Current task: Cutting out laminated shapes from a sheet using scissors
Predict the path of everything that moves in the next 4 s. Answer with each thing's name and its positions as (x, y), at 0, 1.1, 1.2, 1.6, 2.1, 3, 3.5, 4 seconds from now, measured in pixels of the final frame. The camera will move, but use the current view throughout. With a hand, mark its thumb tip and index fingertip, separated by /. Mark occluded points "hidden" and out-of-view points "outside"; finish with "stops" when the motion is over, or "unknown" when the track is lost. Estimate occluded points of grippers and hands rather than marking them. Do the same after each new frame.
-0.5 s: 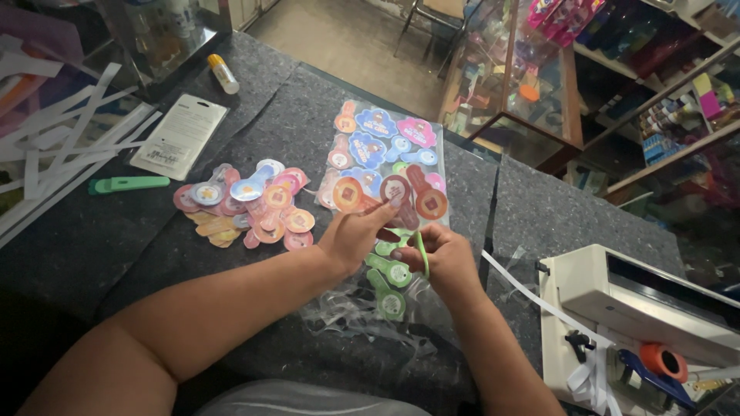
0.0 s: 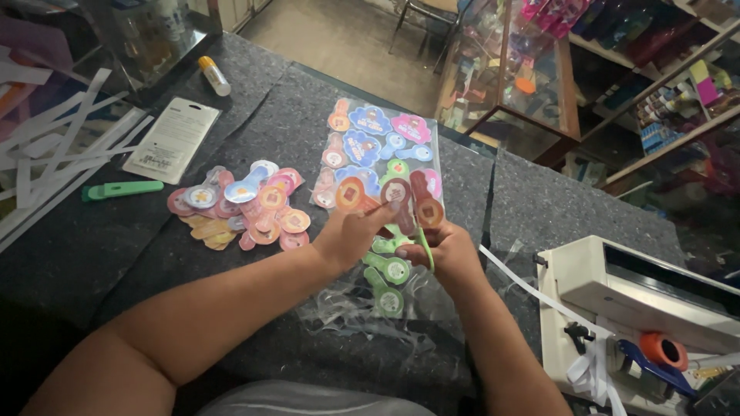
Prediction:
green-handled scissors: (422, 237) (429, 233) (430, 232) (429, 230) (418, 247) (405, 241) (406, 238) (410, 236)
orange laminated shape: (354, 196) (363, 195) (362, 194) (361, 181) (356, 171) (365, 193) (367, 209) (364, 194)
maroon laminated shape with white circle: (398, 199) (401, 207) (400, 207) (401, 199) (404, 186) (410, 185) stops
brown laminated shape with orange circle: (427, 206) (432, 210) (432, 208) (415, 217) (393, 229) stops
left hand: (404, 197)/(399, 211) (398, 217)/(398, 227) (397, 218)/(396, 229) (397, 211)/(388, 226) (375, 180)/(386, 196) (384, 194)/(395, 208) (387, 205)/(395, 226) (387, 196)/(400, 210)
right hand: (392, 253)/(406, 236) (399, 254)/(418, 227) (400, 252)/(420, 226) (412, 247)/(416, 232) (402, 281)/(402, 262) (373, 253)/(383, 240) (374, 247)/(385, 240) (380, 249)/(391, 244)

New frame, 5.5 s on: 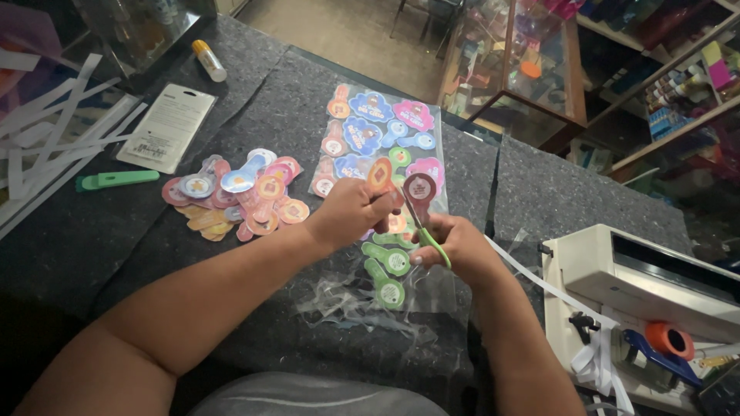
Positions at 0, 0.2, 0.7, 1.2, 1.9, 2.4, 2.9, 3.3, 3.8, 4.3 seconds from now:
green-handled scissors: (422, 232) (422, 232) (420, 231) (420, 230) (459, 244) (423, 246) (421, 247) (424, 265) (415, 262) (412, 273)
orange laminated shape: (380, 178) (381, 175) (377, 175) (377, 178) (375, 161) (378, 223) (376, 220) (375, 216) (375, 216) hidden
maroon laminated shape with white circle: (420, 193) (420, 194) (416, 191) (416, 191) (401, 194) (401, 194) (401, 194) (401, 194) (401, 194) hidden
left hand: (397, 195)/(389, 226) (395, 195)/(392, 220) (395, 191)/(390, 227) (395, 194)/(391, 228) (392, 196)/(388, 208) (379, 238)/(349, 242) (411, 239)/(413, 224) (416, 271)/(421, 258) (415, 274)/(404, 268) (403, 227)/(425, 191)
right hand: (411, 266)/(413, 239) (405, 266)/(409, 238) (404, 262)/(411, 240) (398, 256)/(408, 237) (437, 272)/(442, 245) (404, 268)/(434, 259) (404, 271)/(435, 260) (426, 267)/(435, 263) (416, 269)/(427, 265) (459, 264)/(472, 239)

